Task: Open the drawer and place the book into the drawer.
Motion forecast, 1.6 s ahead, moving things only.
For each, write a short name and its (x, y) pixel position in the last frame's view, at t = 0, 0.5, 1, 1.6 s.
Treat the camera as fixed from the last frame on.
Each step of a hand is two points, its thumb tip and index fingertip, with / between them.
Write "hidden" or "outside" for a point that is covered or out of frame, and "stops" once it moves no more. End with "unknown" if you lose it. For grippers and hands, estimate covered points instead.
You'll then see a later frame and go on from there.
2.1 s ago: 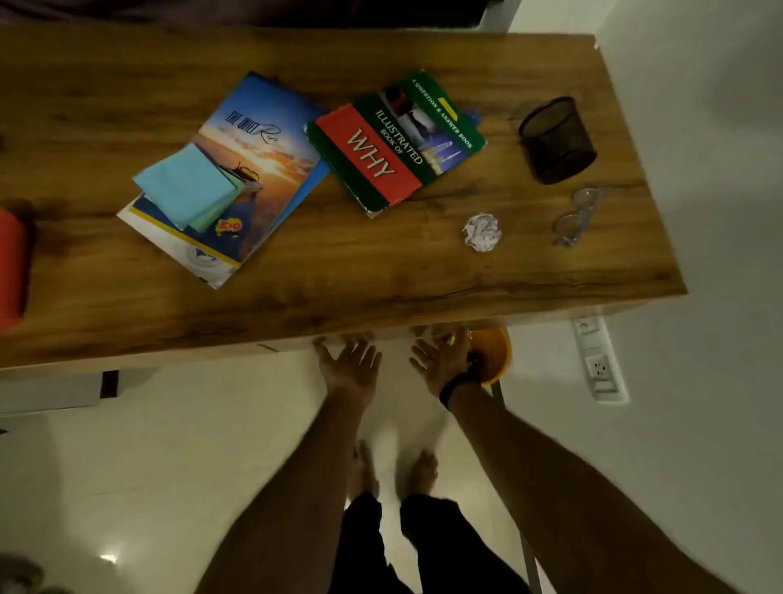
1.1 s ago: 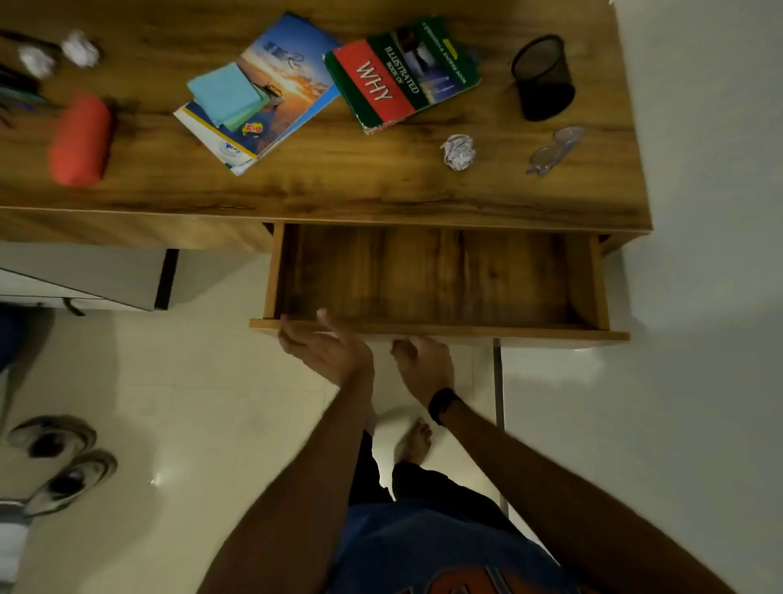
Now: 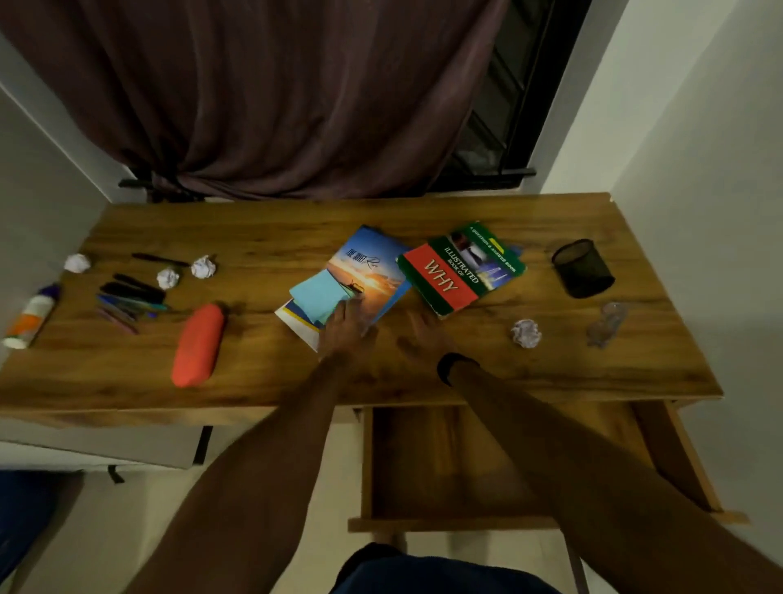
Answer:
green and red WHY book: (461, 268) (461, 264) (456, 291) (456, 359)
left hand: (376, 325)/(356, 298) (344, 303)/(332, 275) (407, 292)/(399, 275) (430, 397)/(416, 380)
right hand: (398, 340)/(410, 314) (414, 305)/(426, 274) (445, 356)/(435, 322) (480, 401)/(517, 390)

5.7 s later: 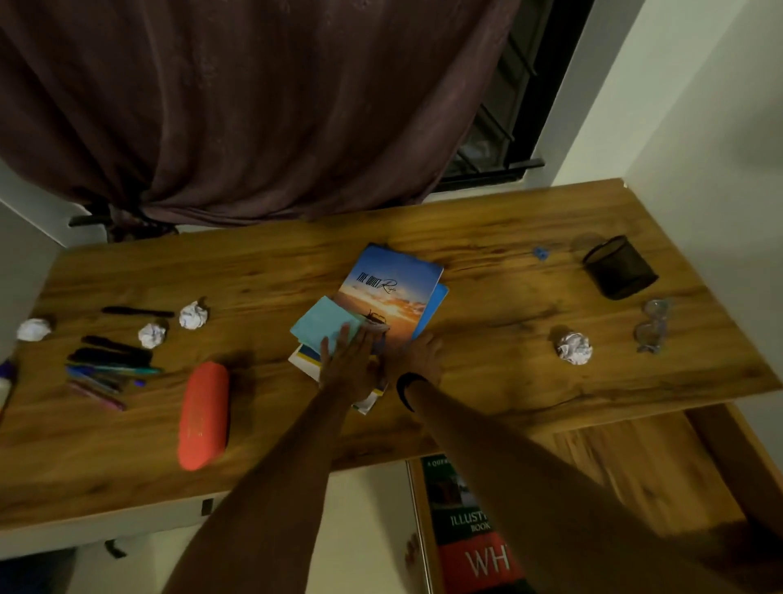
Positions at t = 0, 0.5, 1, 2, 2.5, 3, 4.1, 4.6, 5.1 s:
stack of notebooks with sunset car cover: hidden (386, 333) (434, 376) (594, 475) (585, 472) (601, 477) (663, 540) (599, 478) (581, 489)
light blue sticky notes: (327, 326) (276, 341) stops
left hand: (378, 363)/(369, 325) (352, 349)/(339, 328) (404, 380)/(399, 377) (616, 538)/(580, 505) (581, 515)/(557, 500) (616, 574)/(571, 541) (602, 538)/(600, 550) (590, 535)/(579, 508) (597, 580)/(582, 542)

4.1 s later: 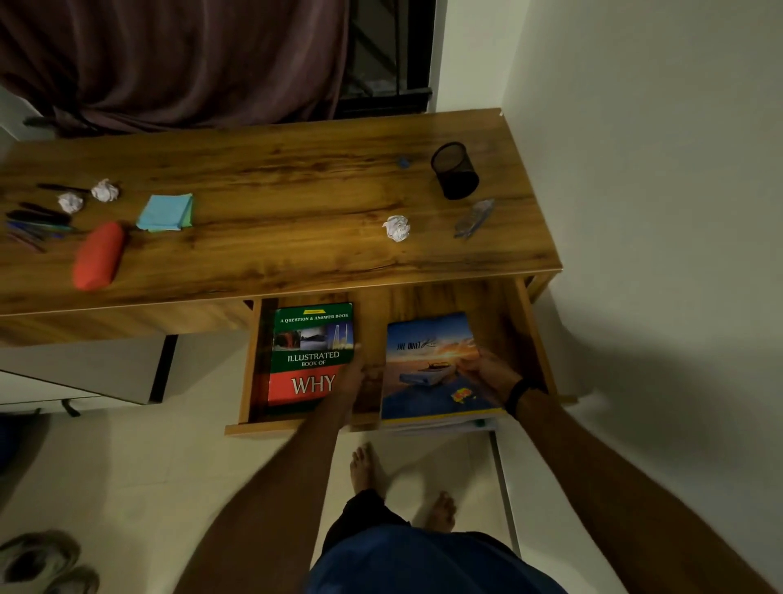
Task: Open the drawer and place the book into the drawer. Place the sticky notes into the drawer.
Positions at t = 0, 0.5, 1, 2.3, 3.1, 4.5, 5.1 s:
stack of notebooks with sunset car cover: (434, 370) (401, 327) (397, 342) (392, 335) stops
light blue sticky notes: (165, 212) (165, 212) (165, 212) (165, 212) (165, 212) (373, 331) (477, 359)
left hand: (366, 348)/(377, 367) (367, 353)/(369, 339) (372, 389)/(374, 369) (266, 301)/(268, 270) (161, 225)/(150, 218) (359, 331)/(367, 323) (462, 359)/(458, 343)
right hand: (458, 365)/(454, 367) (429, 320)/(427, 325) (429, 353)/(437, 337) (279, 303)/(282, 269) (183, 235)/(203, 214) (385, 330)/(410, 311) (512, 346)/(518, 336)

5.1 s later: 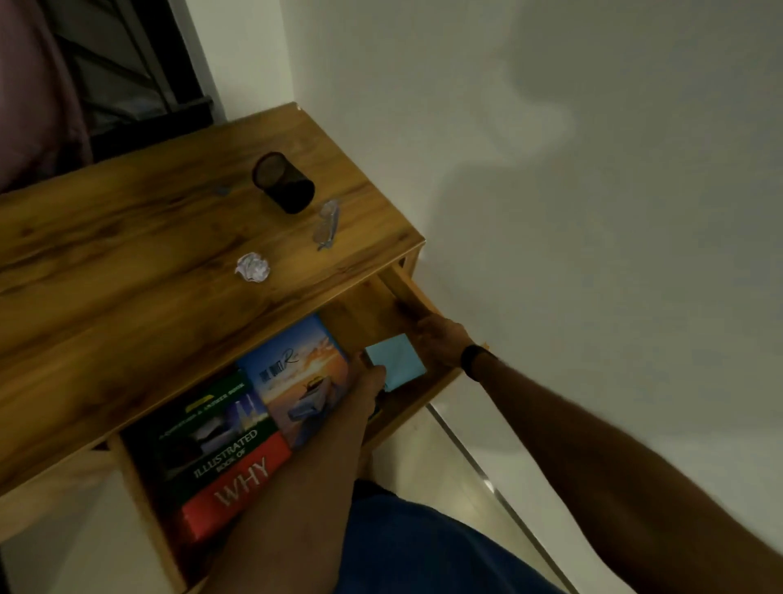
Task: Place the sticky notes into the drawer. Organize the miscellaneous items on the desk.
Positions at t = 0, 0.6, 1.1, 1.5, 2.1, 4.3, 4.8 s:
light blue sticky notes: (395, 361) (409, 360) (416, 354) stops
left hand: (381, 368)/(369, 353) (381, 361)/(374, 358) (343, 371)/(316, 354) (204, 434)/(173, 416) outside unknown
right hand: (421, 334)/(419, 322) (417, 363)/(407, 336) (354, 346)/(337, 328) (224, 399)/(203, 369) outside outside unknown

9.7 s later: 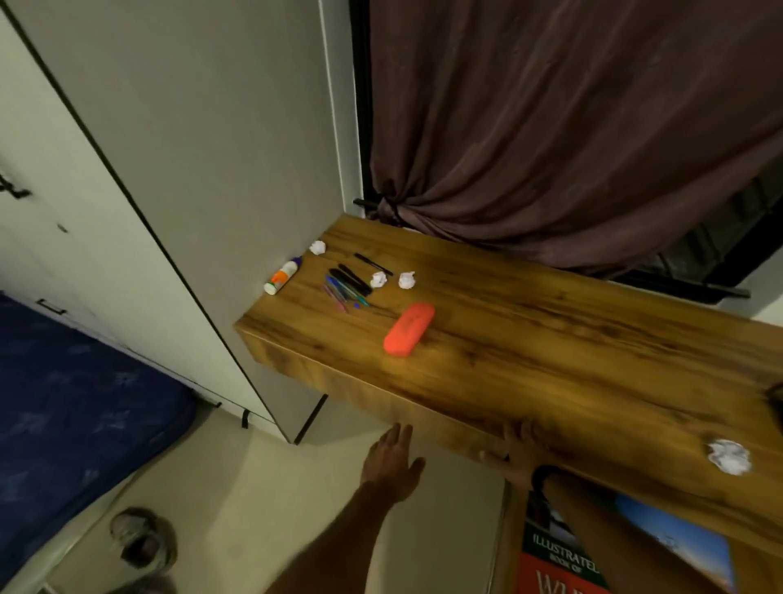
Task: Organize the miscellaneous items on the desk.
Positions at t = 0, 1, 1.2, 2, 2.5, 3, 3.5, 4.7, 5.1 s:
wooden desk drawer: (648, 557) (648, 557) (648, 557) (648, 557) (648, 557) (648, 557) (648, 557) outside (661, 566)
red-orange glasses case: (409, 329) (411, 318) (402, 322) (398, 316) stops
left hand: (425, 457)/(408, 420) (334, 330)/(333, 308) (336, 311)/(331, 287) (345, 304)/(348, 286) (354, 296)/(352, 280) (426, 357)/(431, 332) outside/(577, 546) outside (697, 586)/outside
right hand: (481, 450)/(508, 420) (380, 325)/(409, 303) (389, 336)/(399, 307) (364, 281)/(384, 265) (367, 285)/(376, 267) (469, 372)/(501, 357) outside outside outside

